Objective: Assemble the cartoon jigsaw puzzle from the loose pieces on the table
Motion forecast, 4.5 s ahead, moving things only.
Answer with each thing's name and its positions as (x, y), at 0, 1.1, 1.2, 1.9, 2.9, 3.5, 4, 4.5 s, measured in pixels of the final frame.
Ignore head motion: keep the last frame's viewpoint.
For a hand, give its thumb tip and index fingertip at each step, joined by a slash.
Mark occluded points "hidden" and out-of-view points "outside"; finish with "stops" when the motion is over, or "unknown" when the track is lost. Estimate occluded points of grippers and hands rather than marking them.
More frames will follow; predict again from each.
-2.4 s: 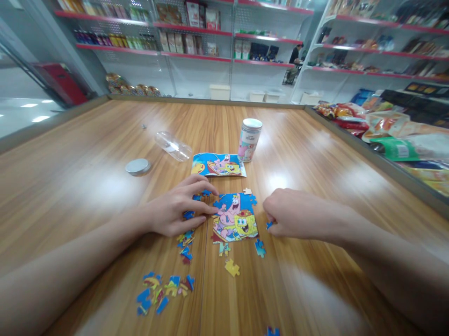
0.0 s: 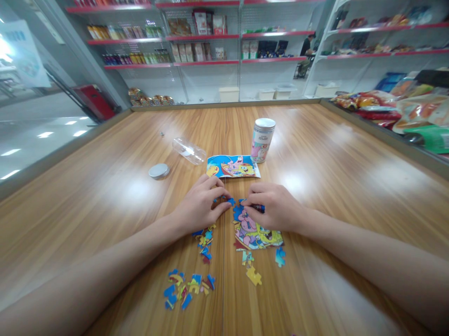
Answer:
right hand: (246, 206)/(252, 212) (246, 208)/(251, 212) (246, 207)/(250, 212) (248, 209)/(249, 212) (248, 210)/(250, 213) (250, 210)/(250, 213) (254, 207)/(251, 207) (251, 217)/(246, 218)

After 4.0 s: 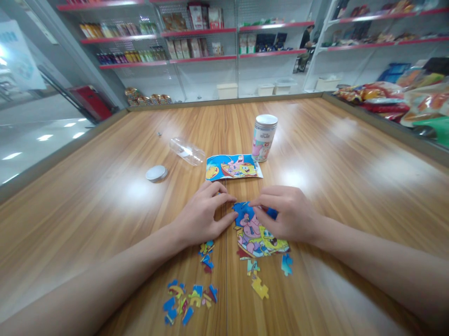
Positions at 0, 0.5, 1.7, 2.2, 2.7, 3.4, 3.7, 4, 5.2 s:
blue puzzle piece with a pale stripe: (246, 205) (246, 205) (245, 205) (246, 204) (246, 205) (249, 208) (251, 210) (252, 193) (254, 186)
plain blue puzzle piece: (238, 207) (237, 209) (236, 208) hidden hidden (229, 210) stops
left hand: (236, 213)/(238, 202) (235, 214)/(238, 206) (227, 211)/(239, 207) (223, 213)/(239, 208) (223, 213)/(237, 208) (232, 225)/(246, 223) (231, 227)/(247, 223) (223, 217)/(237, 209) (201, 186)/(207, 188)
right hand: (257, 210)/(253, 210) (254, 220)/(249, 221) (258, 217)/(252, 218) (263, 206)/(256, 206) (262, 207)/(255, 207) (256, 216)/(250, 209) (255, 212)/(251, 214) (259, 191)/(255, 195) (262, 204)/(263, 206)

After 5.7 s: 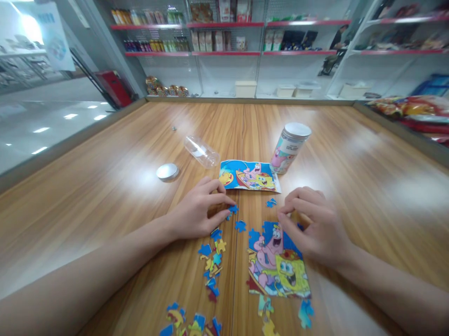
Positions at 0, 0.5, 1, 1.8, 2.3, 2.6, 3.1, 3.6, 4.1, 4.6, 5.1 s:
blue puzzle piece with a thin line: hidden hidden hidden (166, 332) (166, 332) (166, 332) (166, 332) (166, 332) (213, 275) (258, 220) (258, 235)
left hand: (227, 211)/(235, 206) (223, 207)/(233, 206) (223, 206)/(234, 206) (224, 207)/(234, 206) (224, 208)/(232, 203) (223, 203)/(226, 201) (223, 199)/(220, 201) (221, 190)/(203, 205) (229, 216)/(231, 215) (226, 211)/(231, 213) (235, 256)/(260, 255)
right hand: (283, 214)/(286, 218) (277, 204)/(274, 204) (273, 208)/(264, 202) (272, 209)/(274, 209) (272, 209)/(274, 210) (277, 211)/(271, 211) (282, 212)/(281, 213) (277, 228)/(274, 227) (162, 335)/(172, 333) (256, 219)/(260, 221) (257, 225)/(261, 226)

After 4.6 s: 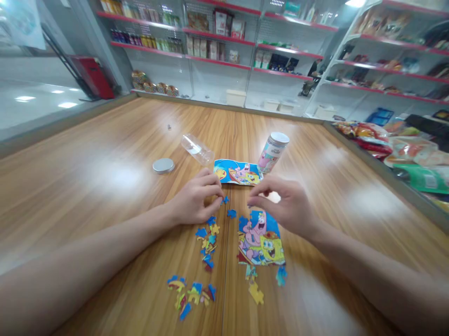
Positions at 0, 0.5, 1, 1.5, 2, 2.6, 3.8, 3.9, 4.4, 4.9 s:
blue puzzle piece with a thin line: (250, 205) (247, 222) (253, 216) stops
left hand: (222, 201)/(225, 203) (228, 238)/(249, 236) (229, 241)/(247, 239) (228, 239)/(246, 237) (229, 239)/(245, 233) (228, 241)/(247, 234) (228, 227)/(247, 222) (224, 208)/(239, 204) (207, 183)/(212, 186) (217, 201)/(226, 198)
right hand: (248, 204)/(251, 206) (246, 214)/(250, 215) (262, 209)/(259, 210) (267, 202)/(265, 205) (260, 202)/(260, 201) (257, 200)/(260, 202) (254, 198)/(255, 202) (256, 196)/(256, 201) (258, 197)/(258, 199) (257, 200)/(255, 202)

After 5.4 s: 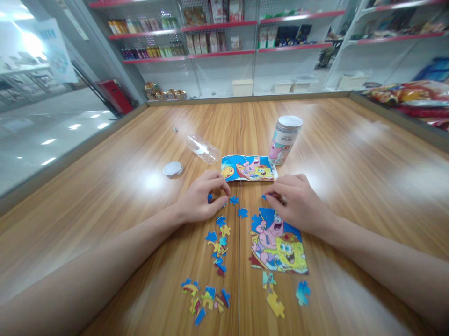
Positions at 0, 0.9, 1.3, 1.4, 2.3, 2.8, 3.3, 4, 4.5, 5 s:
small blue puzzle piece: (234, 200) (243, 205) (248, 207) (249, 208) (252, 210) stops
left hand: (226, 198)/(231, 197) (243, 214)/(242, 212) (243, 205)/(245, 204) (244, 205)/(247, 205) (249, 211)/(253, 206) (250, 215)/(256, 209) (246, 219)/(255, 217) (235, 213)/(252, 215) (250, 218)/(258, 206) (252, 216)/(251, 211)
right hand: (270, 195)/(269, 198) (272, 219)/(266, 213) (268, 218)/(263, 210) (268, 217)/(263, 210) (266, 216)/(260, 207) (265, 216)/(257, 204) (265, 217)/(257, 203) (270, 214)/(260, 213) (272, 223)/(276, 229) (270, 223)/(279, 230)

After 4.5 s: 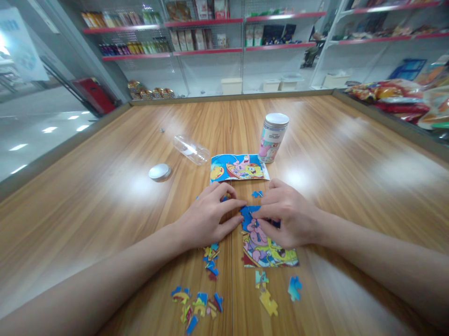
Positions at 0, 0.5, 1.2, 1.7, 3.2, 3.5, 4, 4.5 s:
small blue puzzle piece: (245, 210) (245, 213) (234, 212) (224, 201) stops
left hand: (241, 218)/(249, 205) (244, 215)/(242, 210) (230, 209)/(236, 208) (222, 201)/(234, 200) (208, 217)/(216, 215) (213, 220)/(215, 216) (196, 180)/(197, 182) (211, 202)/(217, 201)
right hand: (263, 221)/(267, 227) (261, 221)/(270, 227) (260, 225)/(255, 227) (262, 218)/(258, 222) (268, 216)/(262, 219) (265, 213)/(258, 214) (268, 205)/(260, 204) (267, 205)/(258, 205)

